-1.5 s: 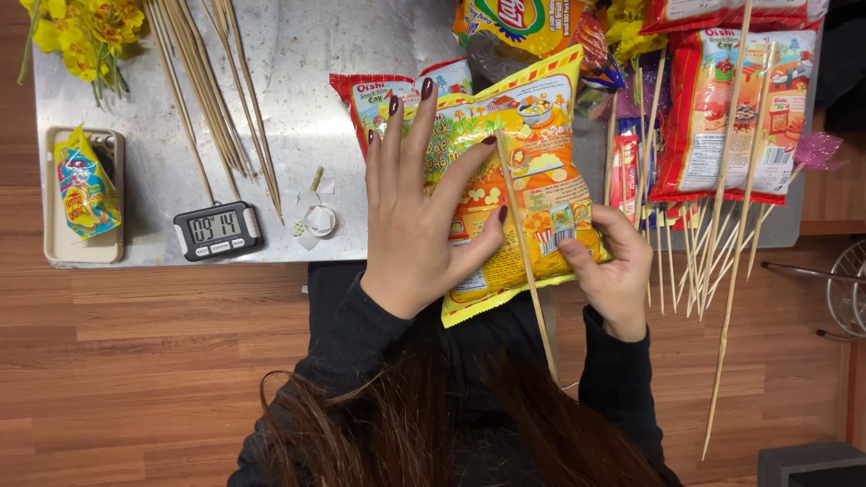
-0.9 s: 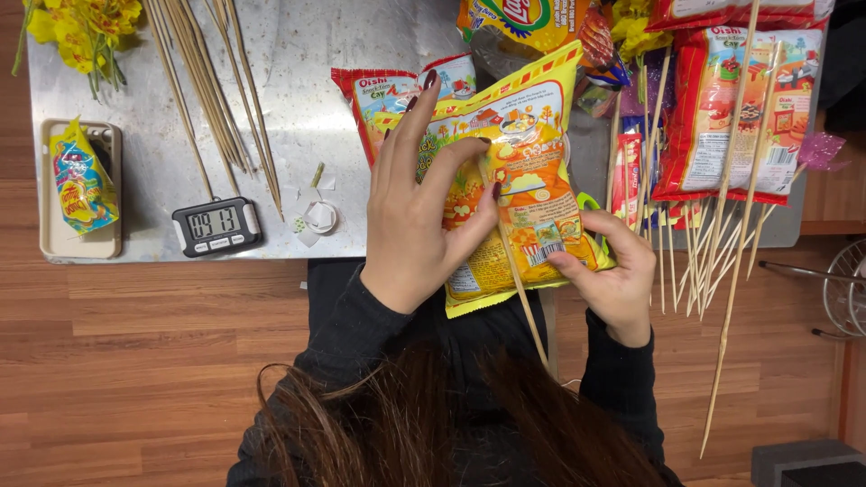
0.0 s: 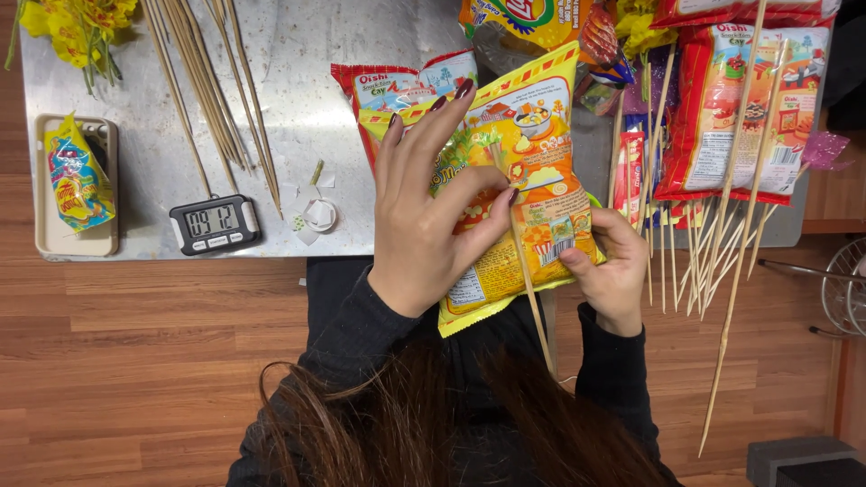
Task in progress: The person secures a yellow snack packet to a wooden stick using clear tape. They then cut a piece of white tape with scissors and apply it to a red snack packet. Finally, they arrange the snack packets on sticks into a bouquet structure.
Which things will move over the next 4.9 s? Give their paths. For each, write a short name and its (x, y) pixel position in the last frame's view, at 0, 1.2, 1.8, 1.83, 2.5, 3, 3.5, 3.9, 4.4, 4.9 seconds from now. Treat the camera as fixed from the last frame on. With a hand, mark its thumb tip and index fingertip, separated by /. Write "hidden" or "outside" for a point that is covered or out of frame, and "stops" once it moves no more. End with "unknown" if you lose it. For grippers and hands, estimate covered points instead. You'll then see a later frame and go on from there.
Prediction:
yellow snack packet with wooden stick: (501, 187) (493, 202) (497, 196) (497, 196) (500, 191) (561, 157) (657, 154) (731, 84) outside outside
left hand: (509, 184)/(497, 185) (494, 185)/(483, 181) (500, 186)/(500, 157) (500, 185)/(500, 157) (506, 182)/(499, 170) (549, 181)/(477, 97) (731, 139)/(663, 35) (840, 105)/outside outside outside
right hand: (561, 254)/(572, 218) (559, 241)/(561, 211) (563, 239)/(568, 211) (564, 239)/(568, 212) (564, 237)/(571, 211) (641, 230)/(650, 188) (809, 147)/(753, 146) outside outside outside

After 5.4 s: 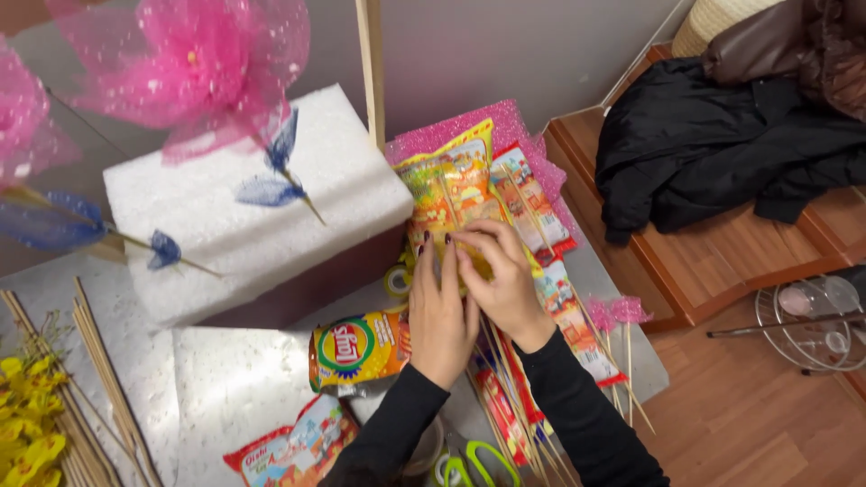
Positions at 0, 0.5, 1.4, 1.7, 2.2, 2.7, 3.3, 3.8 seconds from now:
yellow snack packet with wooden stick: (455, 203) (479, 248) (479, 248) (479, 248) (479, 248) hidden hidden hidden
left hand: (470, 288)/(451, 244) (438, 393)/(401, 351) outside outside outside outside outside outside
right hand: (458, 250)/(453, 234) (404, 385)/(389, 372) outside outside outside outside outside outside

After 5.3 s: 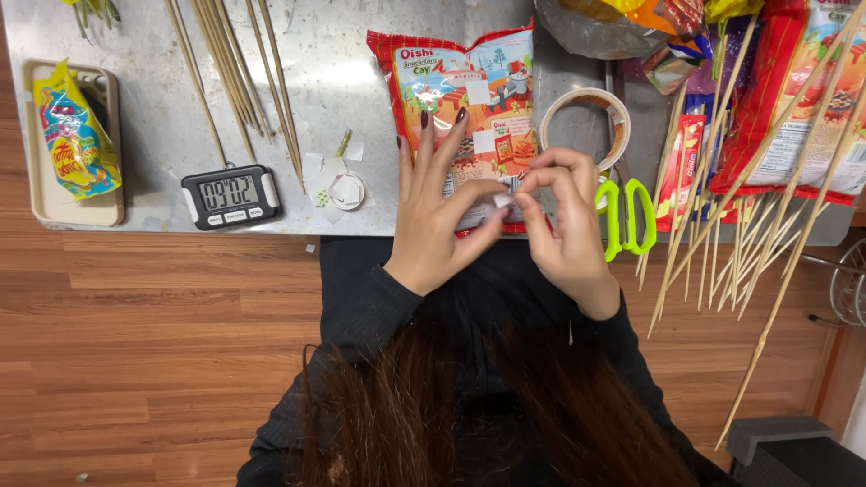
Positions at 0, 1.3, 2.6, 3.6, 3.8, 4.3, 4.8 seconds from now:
small white tape backing square: (478, 92) (478, 92) (474, 90) (476, 89) (474, 91) (464, 160) hidden
left hand: (507, 209)/(503, 191) (479, 186)/(478, 182) (485, 138)/(488, 130) (484, 137)/(488, 127) (479, 133)/(485, 126) (455, 170)/(461, 159) (307, 199)/(303, 177)
right hand: (520, 192)/(523, 191) (485, 162)/(490, 160) (482, 81)/(492, 77) (487, 78)/(494, 79) (481, 88)/(488, 86) (460, 145)/(463, 140) (332, 198)/(321, 171)

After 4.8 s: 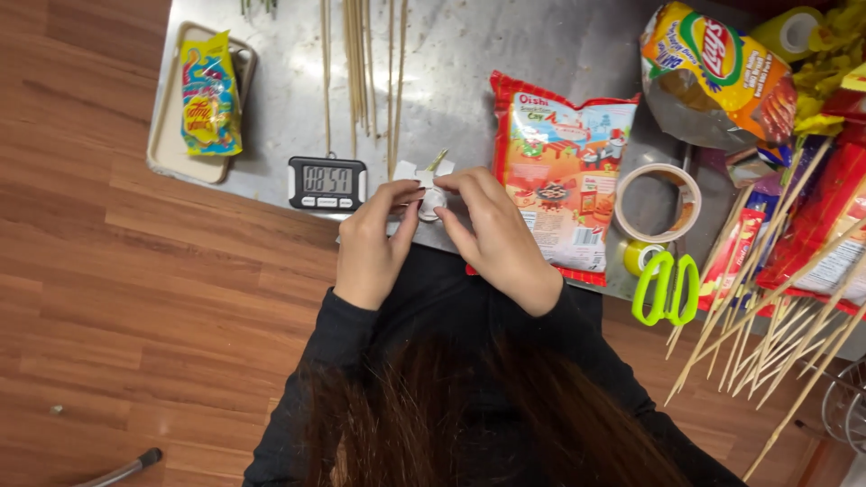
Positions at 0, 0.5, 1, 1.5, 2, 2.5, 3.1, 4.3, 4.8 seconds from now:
green-handled scissors: (673, 258) (673, 258) (673, 258) (673, 258) (689, 263) (704, 270) (697, 258) (698, 253) (719, 261)
small yellowish roll of clear tape: (645, 258) (645, 258) (645, 258) (645, 258) (645, 258) (643, 265) (685, 255) (661, 274) (657, 280)
left hand: (413, 203)/(417, 184) (415, 196)/(419, 185) (512, 209)/(530, 192) (663, 273)/(668, 271) (657, 267)/(664, 265) (636, 285)/(651, 276) (691, 288)/(704, 270) (669, 312)/(709, 251) (667, 315)/(710, 259)
right hand: (438, 208)/(436, 182) (431, 212)/(424, 192) (527, 216)/(526, 198) (666, 293)/(702, 277) (676, 306)/(717, 286) (699, 312)/(728, 292) (682, 305)/(717, 286) (694, 282)/(710, 265) (696, 287)/(706, 284)

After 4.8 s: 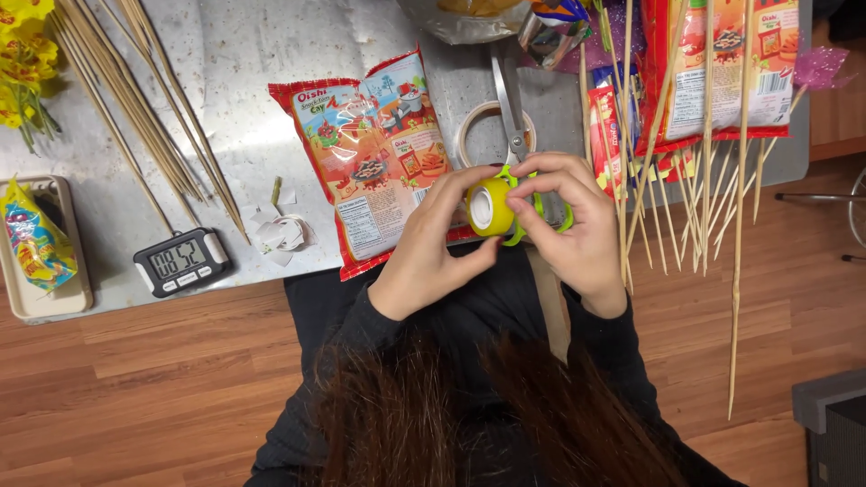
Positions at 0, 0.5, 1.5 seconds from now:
small yellowish roll of clear tape: (492, 207) (489, 218) (483, 258)
left hand: (499, 238)/(496, 167) (505, 224)/(483, 199) (502, 253)/(508, 197)
right hand: (508, 199)/(513, 192) (529, 193)/(530, 193) (511, 181)/(511, 187)

